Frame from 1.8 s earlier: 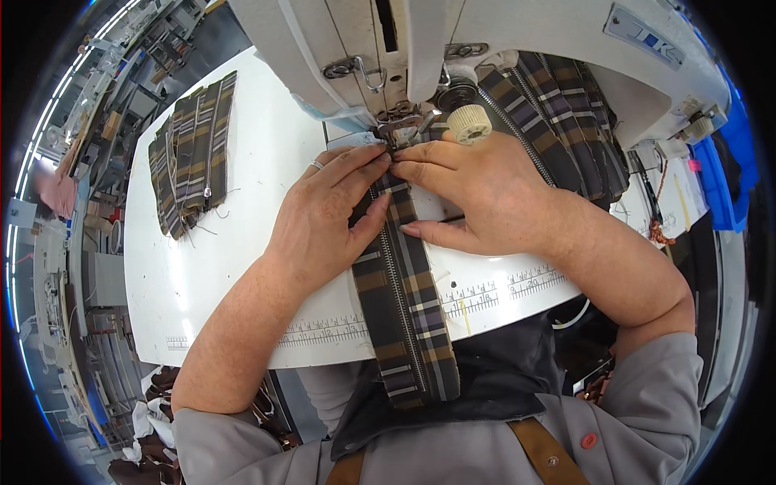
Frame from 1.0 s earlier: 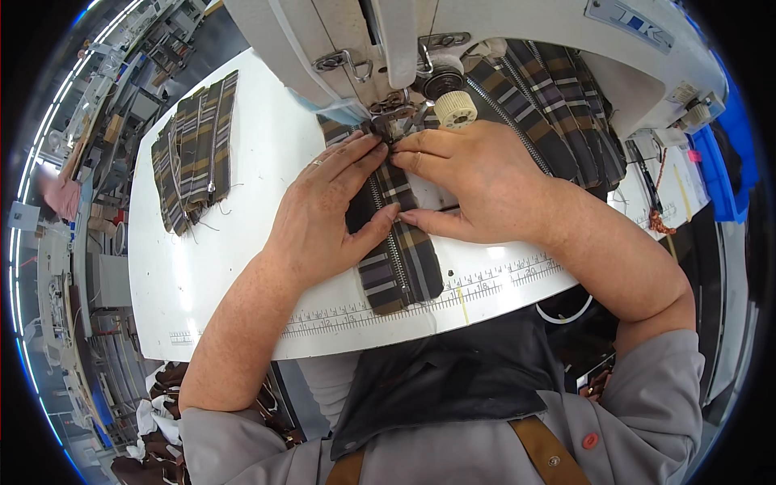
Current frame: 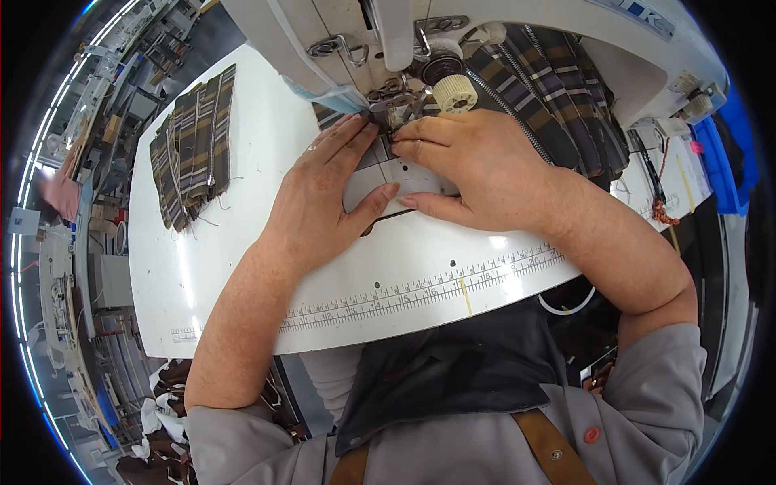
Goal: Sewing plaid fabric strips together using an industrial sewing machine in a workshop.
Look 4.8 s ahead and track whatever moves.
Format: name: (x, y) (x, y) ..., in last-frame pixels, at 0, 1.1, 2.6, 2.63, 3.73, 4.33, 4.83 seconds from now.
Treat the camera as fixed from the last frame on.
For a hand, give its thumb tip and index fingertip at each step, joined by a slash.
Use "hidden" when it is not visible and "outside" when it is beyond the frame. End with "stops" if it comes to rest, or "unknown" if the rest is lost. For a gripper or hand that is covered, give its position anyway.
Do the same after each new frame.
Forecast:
plaid fabric strip with zipper: (339, 118) (355, 294) (390, 245) (391, 245) (373, 174) (340, 119) (286, 106)
plaid fabric strip with zipper: (519, 99) (519, 99) (519, 99) (519, 99) (519, 99) (519, 99) (500, 131)
left hand: (383, 187)/(368, 126) (294, 307)/(330, 292) (409, 261)/(380, 141) (409, 261)/(379, 141) (403, 232)/(378, 144) (368, 154)/(372, 129) (308, 153)/(316, 132)
right hand: (416, 199)/(407, 151) (411, 194)/(404, 162) (414, 201)/(409, 153) (414, 203)/(408, 154) (414, 203)/(406, 150) (414, 190)/(408, 154) (472, 86)/(483, 63)

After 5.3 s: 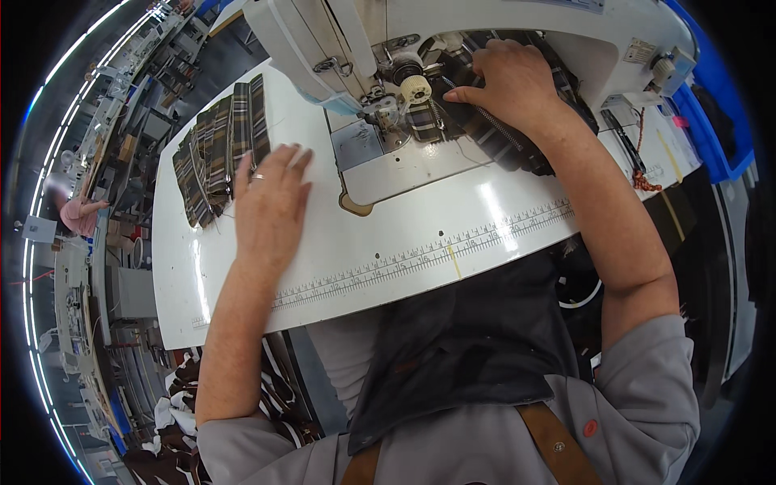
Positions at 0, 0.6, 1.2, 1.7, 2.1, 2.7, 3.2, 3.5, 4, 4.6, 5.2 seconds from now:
plaid fabric strip with zipper: (487, 124) (446, 237) (395, 247) (402, 229) (396, 219) (379, 179) (367, 157) (340, 125) (324, 120) (338, 285) (394, 239)
left hand: (301, 182)/(304, 157) (434, 180)/(372, 119) (380, 204)/(379, 159) (375, 184)/(376, 140) (376, 191)/(373, 139) (375, 189)/(377, 141) (377, 188)/(376, 142) (376, 182)/(372, 138) (365, 163)/(351, 112) (279, 288)/(318, 273) (403, 230)/(377, 147)
right hand: (453, 96)/(484, 74) (457, 270)/(472, 230) (406, 192)/(404, 157) (406, 181)/(406, 151) (405, 192)/(398, 149) (404, 191)/(398, 148) (404, 189)/(399, 149) (403, 188)/(399, 151) (403, 182)/(398, 152) (405, 168)/(404, 149) (411, 184)/(407, 155)

